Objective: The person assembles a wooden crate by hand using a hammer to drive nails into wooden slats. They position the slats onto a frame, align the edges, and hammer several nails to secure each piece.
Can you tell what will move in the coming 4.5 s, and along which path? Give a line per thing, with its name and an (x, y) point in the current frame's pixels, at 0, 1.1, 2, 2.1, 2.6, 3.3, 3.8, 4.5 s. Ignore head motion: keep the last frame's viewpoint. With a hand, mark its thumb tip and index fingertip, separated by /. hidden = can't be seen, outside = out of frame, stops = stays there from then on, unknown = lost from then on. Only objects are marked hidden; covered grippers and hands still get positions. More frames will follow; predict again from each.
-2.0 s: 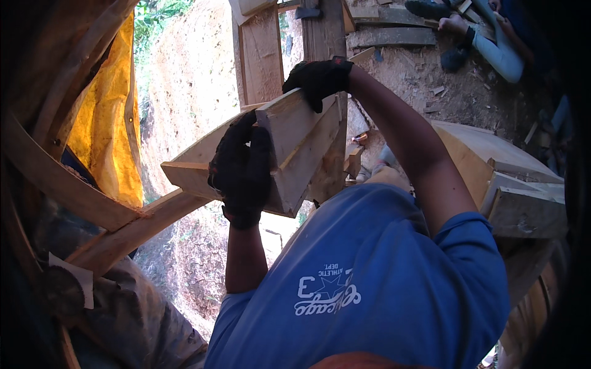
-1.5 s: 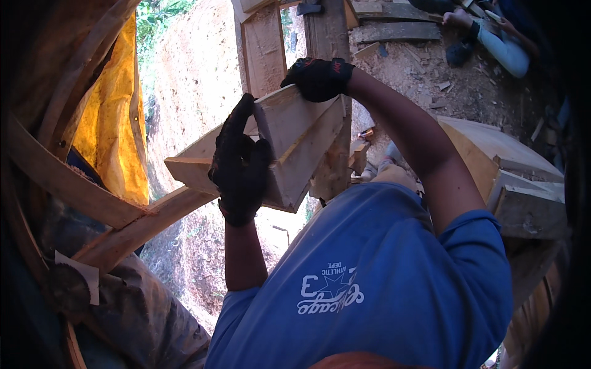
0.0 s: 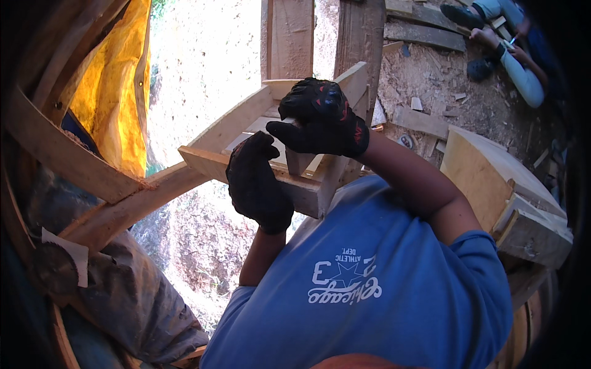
slatted wooden crate frame: (270, 138) (293, 137) (285, 147) (283, 146) (286, 147) (286, 149) (291, 146) (296, 156)
short wooden slat: (332, 109) (352, 95) (331, 118) (331, 117) (334, 111) (331, 110) (334, 107) (334, 115)
left hand: (258, 159)/(259, 136) (267, 150)/(271, 138) (265, 152)/(273, 136) (265, 149)/(271, 135) (270, 143)/(275, 128) (288, 145)/(288, 130) (299, 159)/(276, 135) (308, 135)/(298, 107)
right hand: (268, 130)/(293, 121) (291, 142)/(309, 127) (289, 128)/(306, 120) (286, 127)/(302, 119) (292, 137)/(297, 134) (286, 143)/(292, 135) (286, 149)/(287, 139) (302, 126)/(298, 115)

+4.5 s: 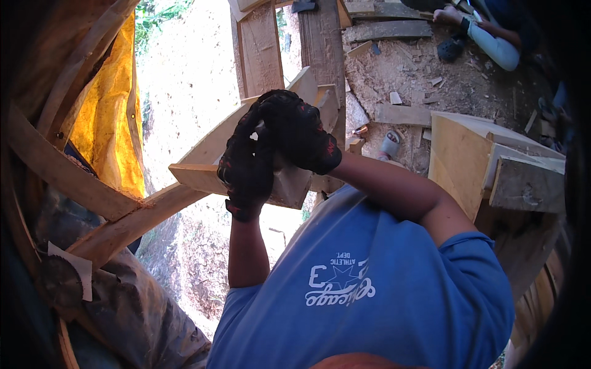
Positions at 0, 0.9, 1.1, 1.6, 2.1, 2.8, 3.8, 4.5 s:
slatted wooden crate frame: (260, 152) (262, 154) (262, 158) (269, 182) (241, 186) (258, 178) (250, 161) (247, 161)
short wooden slat: (288, 111) (277, 123) (287, 123) (291, 139) (282, 144) (294, 147) (294, 137) (292, 137)
small hammer: hidden hidden hidden hidden hidden (358, 91) (299, 40) (274, 94)
left hand: (266, 131)/(256, 110) (260, 131)/(255, 114) (273, 143)/(257, 122) (296, 159)/(268, 128) (301, 143)/(280, 123) (302, 176)/(279, 150) (314, 193)/(286, 167) (309, 190)/(286, 168)
right hand: (262, 126)/(256, 116) (279, 93)/(286, 77) (324, 86)/(332, 77) (390, 160)/(392, 153) (490, 240)/(496, 242) (376, 110)/(375, 106) (315, 54)/(322, 55) (279, 86)/(283, 80)

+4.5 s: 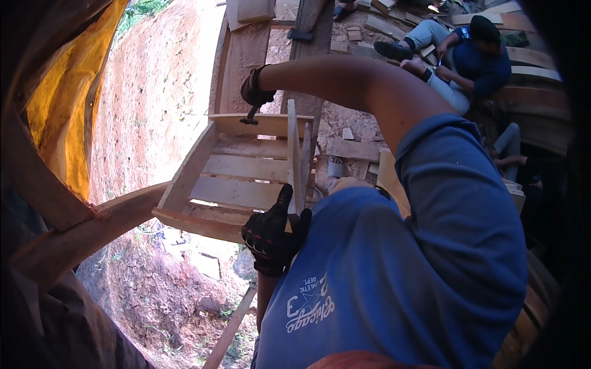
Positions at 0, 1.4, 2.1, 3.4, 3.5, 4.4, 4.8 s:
slatted wooden crate frame: (240, 175) (243, 175) (245, 172) (245, 173) (246, 174) (250, 177) (254, 180)
small hammer: (252, 113) (271, 111) (248, 110) (291, 113) (280, 116) (294, 68) (310, 70)
left hand: (304, 210)/(285, 187) (301, 210)/(286, 208) (298, 209)/(285, 208) (300, 210)/(279, 188) (300, 209)/(279, 189) (302, 215)/(279, 188) (298, 212)/(285, 213)
right hand: (260, 105)/(263, 101) (274, 102)/(273, 95) (264, 105)/(264, 101) (289, 101)/(285, 95) (283, 105)/(280, 100) (316, 83)/(314, 83) (330, 96)/(328, 95)

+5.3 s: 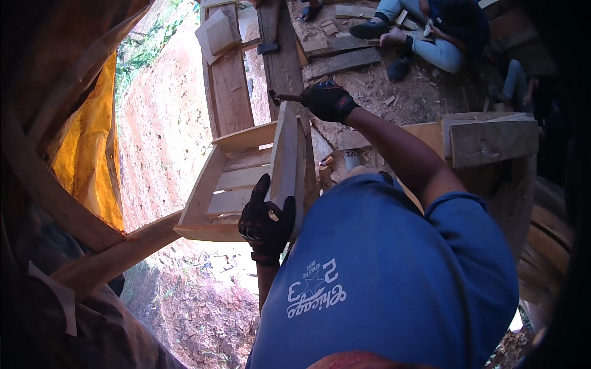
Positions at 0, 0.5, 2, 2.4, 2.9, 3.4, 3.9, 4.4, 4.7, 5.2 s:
slatted wooden crate frame: (248, 183) (253, 182) (247, 171) (240, 168) (232, 177) (227, 178) (237, 180) (233, 192) (229, 192) (231, 184)
short wooden slat: (284, 155) (279, 145) (274, 131) (272, 130) (272, 136) (272, 139) (276, 149) (275, 162) (272, 163) (275, 151)
small hammer: (287, 98) (310, 94) (321, 123) (320, 105) (268, 61) (288, 89) (238, 109) (260, 185) (254, 188) (276, 68)
left hand: (288, 202)/(264, 181) (258, 166)/(249, 150) (243, 126)/(238, 113) (257, 131)/(239, 119) (266, 156)/(251, 140) (257, 162)/(253, 145) (238, 179)/(236, 171) (234, 204)/(215, 196) (239, 206)/(216, 201) (280, 185)/(264, 165)
right hand: (305, 102)/(306, 103) (321, 126)/(319, 125) (317, 150)/(314, 149) (320, 127)/(317, 130) (291, 75)/(294, 76) (308, 91)/(311, 89) (273, 100)/(273, 103) (238, 151)/(242, 149) (233, 160)/(237, 160) (289, 83)/(292, 89)

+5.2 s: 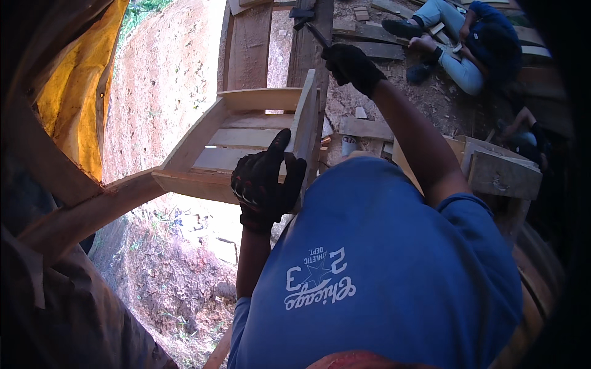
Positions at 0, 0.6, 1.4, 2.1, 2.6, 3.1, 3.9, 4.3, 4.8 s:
slatted wooden crate frame: (244, 148) (252, 102) (259, 79) (256, 79) (256, 79) (262, 80) (267, 135) (255, 164) (256, 179)
short wooden slat: (304, 122) (307, 69) (310, 52) (310, 51) (313, 51) (313, 53) (309, 99) (303, 146) (308, 168)
small hammer: (315, 34) (328, 89) (341, 81) (309, 86) (338, 80) (335, 98) (336, 114) (361, 142) (381, 192)
left hand: (300, 160)/(288, 134) (296, 49)/(277, 41) (299, 24)/(281, 19) (297, 25)/(284, 16) (296, 24)/(284, 15) (297, 23)/(280, 12) (290, 127)/(270, 86) (305, 220)/(286, 163) (309, 233)/(303, 211)
right hand: (325, 53)/(325, 60) (337, 132)/(330, 132) (324, 122)/(318, 122) (309, 132)/(306, 131) (329, 117)/(325, 117) (326, 111)/(322, 116) (329, 130)/(326, 133) (353, 157)/(351, 160) (371, 201)/(368, 203)

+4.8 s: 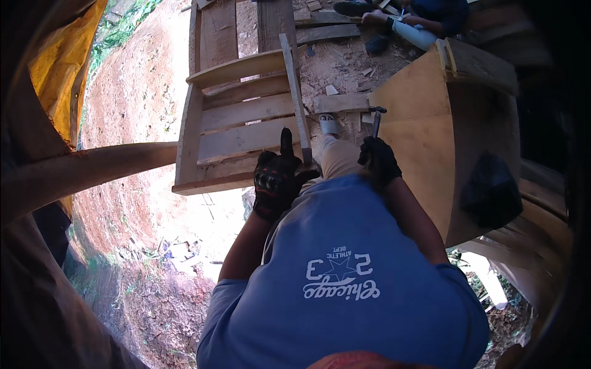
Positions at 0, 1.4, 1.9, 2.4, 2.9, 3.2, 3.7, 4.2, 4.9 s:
slatted wooden crate frame: (242, 125) (223, 31) (217, 36) (216, 36) (214, 34) (214, 28) (205, 34) (205, 44) (193, 42)
short wooden slat: (296, 100) (272, 4) (267, 11) (275, 5) (276, 5) outside (278, 5) (279, 8) outside
left hand: (315, 176)/(302, 152) outside outside outside outside outside (237, 0)/outside (240, 11)/outside (269, 30)/(270, 17)
right hand: (369, 138)/(366, 142) (459, 158)/(468, 158) (444, 160)/(459, 156) (482, 116)/(489, 111) (473, 89)/(478, 88) (476, 89)/(480, 90) (486, 89)/(489, 80) (364, 20)/(359, 8) (289, 30)/(276, 13)

